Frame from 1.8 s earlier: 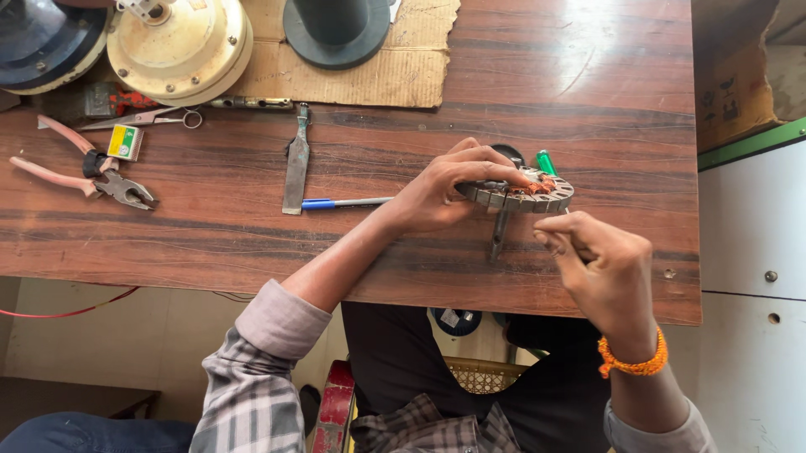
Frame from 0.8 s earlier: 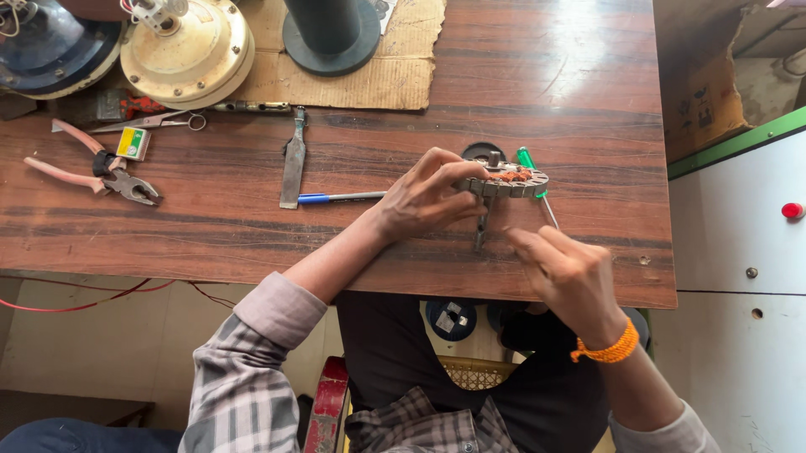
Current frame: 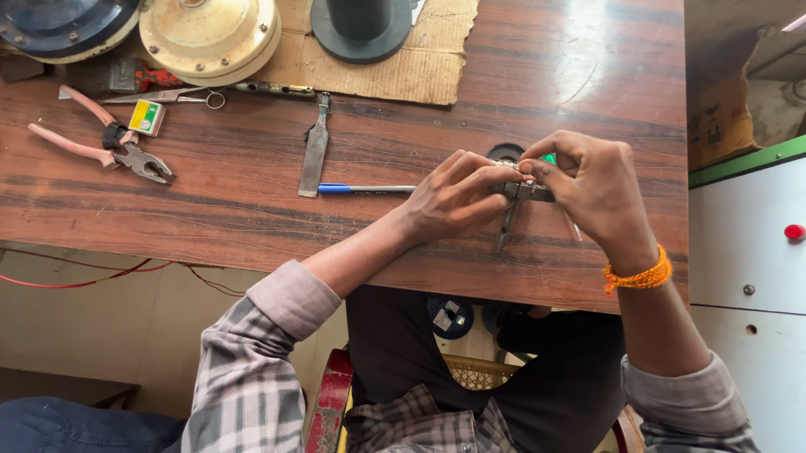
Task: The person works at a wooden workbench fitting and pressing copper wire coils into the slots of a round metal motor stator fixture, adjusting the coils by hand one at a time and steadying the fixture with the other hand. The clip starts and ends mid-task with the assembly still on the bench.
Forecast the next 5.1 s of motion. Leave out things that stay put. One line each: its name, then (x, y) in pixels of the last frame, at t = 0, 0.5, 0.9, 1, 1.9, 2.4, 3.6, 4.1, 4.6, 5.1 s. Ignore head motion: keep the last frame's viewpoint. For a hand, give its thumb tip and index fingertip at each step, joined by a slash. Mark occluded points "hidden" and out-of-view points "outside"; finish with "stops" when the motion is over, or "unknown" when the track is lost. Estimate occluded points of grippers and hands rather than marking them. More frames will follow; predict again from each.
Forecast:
round metal stator with copper coils: (519, 184) (511, 185) (510, 182) (516, 186) (518, 200) (505, 179) (518, 179) (508, 177) (503, 179) (519, 189)
left hand: (501, 209)/(493, 204) (494, 209)/(485, 212) (484, 211)/(501, 207) (491, 219)/(516, 198) (484, 204)/(512, 185) (484, 216)/(494, 217) (501, 193)/(487, 198) (490, 204)/(495, 171) (488, 199)/(497, 163) (495, 208)/(511, 170)
right hand: (531, 159)/(525, 152) (522, 150)/(521, 146) (534, 139)/(536, 133) (547, 143)/(550, 137) (516, 239)/(510, 236) (493, 247)/(490, 235) (533, 152)/(527, 148) (533, 140)/(536, 139) (532, 193)/(532, 178) (517, 224)/(518, 222)

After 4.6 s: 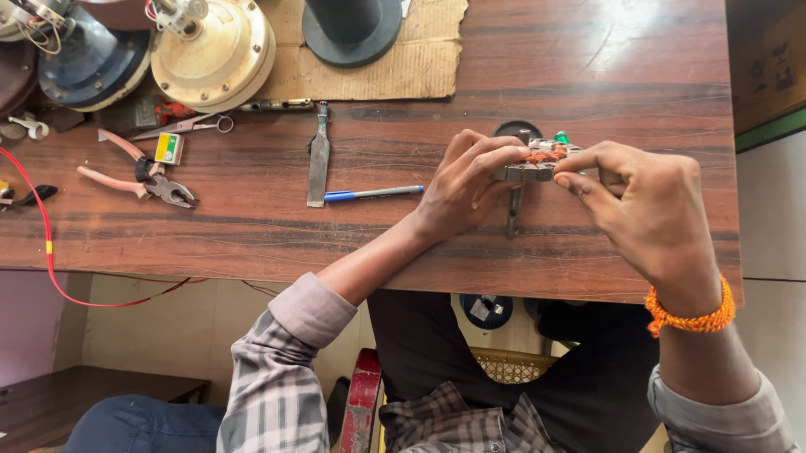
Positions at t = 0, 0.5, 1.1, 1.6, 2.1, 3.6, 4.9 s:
round metal stator with copper coils: (531, 164) (549, 172) (528, 181) (526, 169) (500, 165) (557, 149) (543, 171)
left hand: (519, 186)/(522, 147) (527, 195)/(537, 154) (497, 201)/(509, 179) (495, 187)/(508, 164) (473, 189)/(497, 197) (530, 184)/(520, 180) (524, 194)/(514, 199)
right hand: (562, 176)/(561, 159) (552, 211)/(552, 208) (526, 224)/(518, 215) (523, 225)/(505, 215) (492, 222)/(484, 211) (561, 209)/(566, 196) (549, 133)/(549, 126)

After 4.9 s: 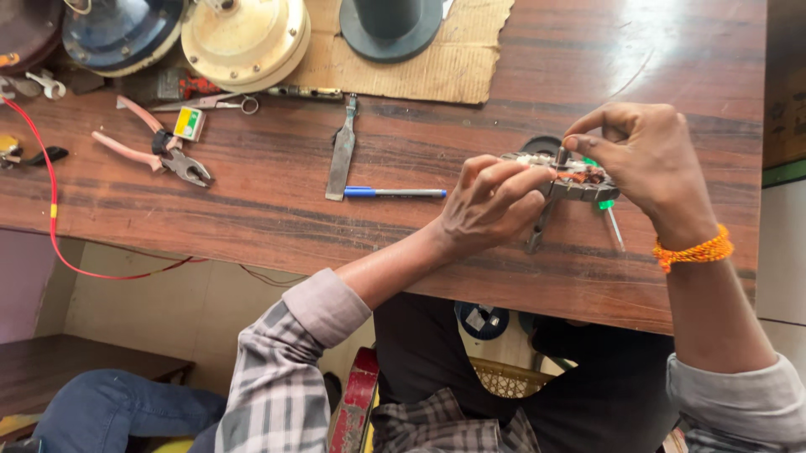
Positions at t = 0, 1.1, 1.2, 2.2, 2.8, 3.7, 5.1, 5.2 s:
round metal stator with copper coils: (563, 179) (559, 179) (560, 179) (566, 162) (577, 168) (580, 187) (578, 172) (583, 174)
left hand: (541, 200)/(531, 204) (531, 202)/(558, 174) (532, 201)/(561, 172) (550, 194)/(529, 191) (558, 188)/(551, 188) (557, 208)/(583, 184) (555, 203)/(564, 194) (563, 205)/(585, 178)
right hand: (573, 141)/(574, 134) (577, 238)/(569, 223) (575, 237)/(567, 228) (571, 206)/(580, 196) (604, 128)/(607, 124) (579, 227)/(579, 225) (606, 120)/(605, 114) (618, 121)/(619, 115)

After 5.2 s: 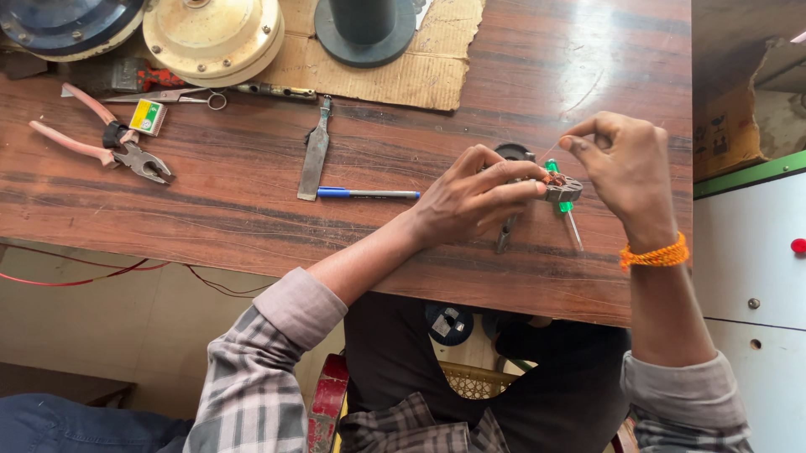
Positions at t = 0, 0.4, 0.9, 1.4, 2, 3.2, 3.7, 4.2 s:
left hand: (521, 214)/(541, 189) (515, 207)/(535, 178) (513, 209)/(540, 176) (509, 217)/(501, 214) (513, 206)/(507, 198) (496, 210)/(528, 186) (514, 222)/(534, 201) (509, 215)/(499, 205)
right hand: (568, 138)/(569, 133) (572, 204)/(568, 195) (531, 242)/(524, 239) (525, 257)/(526, 248) (541, 158)/(543, 153) (562, 222)/(556, 213) (530, 247)/(519, 240) (539, 250)/(530, 238)

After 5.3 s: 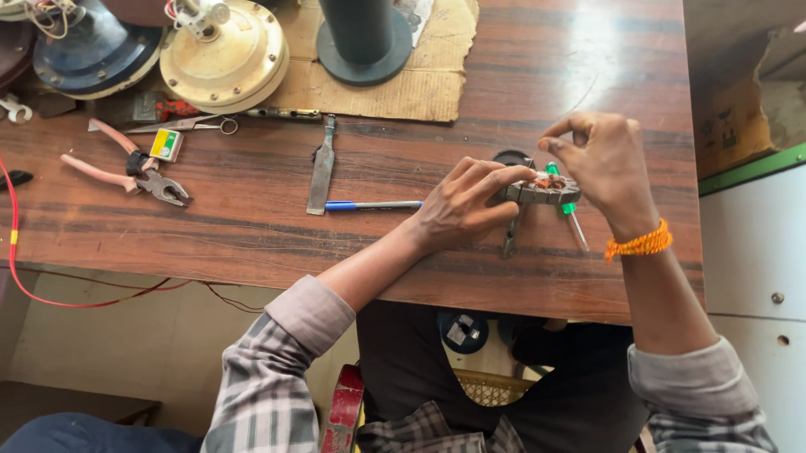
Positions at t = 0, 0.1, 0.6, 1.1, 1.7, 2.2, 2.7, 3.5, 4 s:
left hand: (511, 214)/(505, 210) (508, 216)/(503, 210) (501, 206)/(517, 187) (513, 219)/(528, 204) (515, 218)/(510, 207) (519, 212)/(511, 208) (528, 216)/(544, 196) (512, 233)/(510, 163) (537, 224)/(537, 167)
right hand: (548, 141)/(549, 134) (554, 139)/(553, 132) (589, 217)/(581, 205) (535, 240)/(532, 237) (554, 218)/(550, 206) (542, 176)/(535, 166) (552, 155)/(548, 148) (546, 175)/(538, 168) (545, 173)/(539, 164)

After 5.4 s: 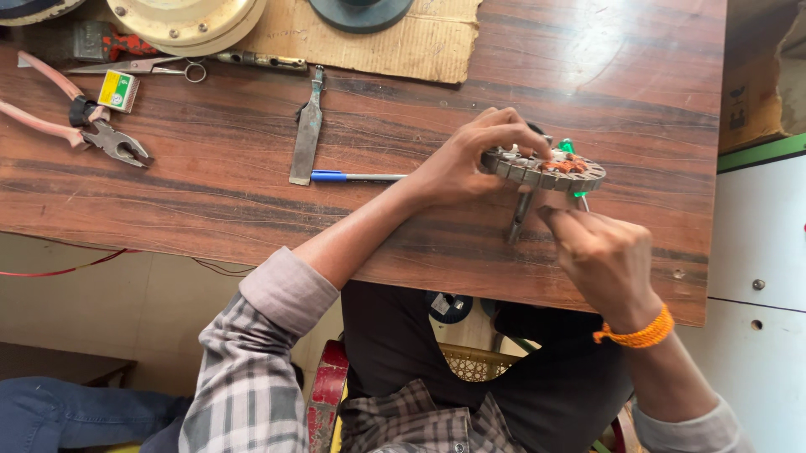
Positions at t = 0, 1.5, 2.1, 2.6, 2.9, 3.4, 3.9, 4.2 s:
left hand: (530, 188)/(549, 149) (526, 179)/(509, 178) (522, 183)/(543, 163) (516, 183)/(541, 158) (512, 192)/(519, 198) (511, 181)/(512, 184) (521, 176)/(510, 174) (522, 176)/(510, 178)
right hand: (551, 219)/(543, 215) (576, 110)/(576, 104) (608, 176)/(603, 163) (536, 223)/(533, 213) (520, 241)/(517, 232) (537, 245)/(531, 234) (560, 136)/(553, 128) (568, 121)/(560, 113)

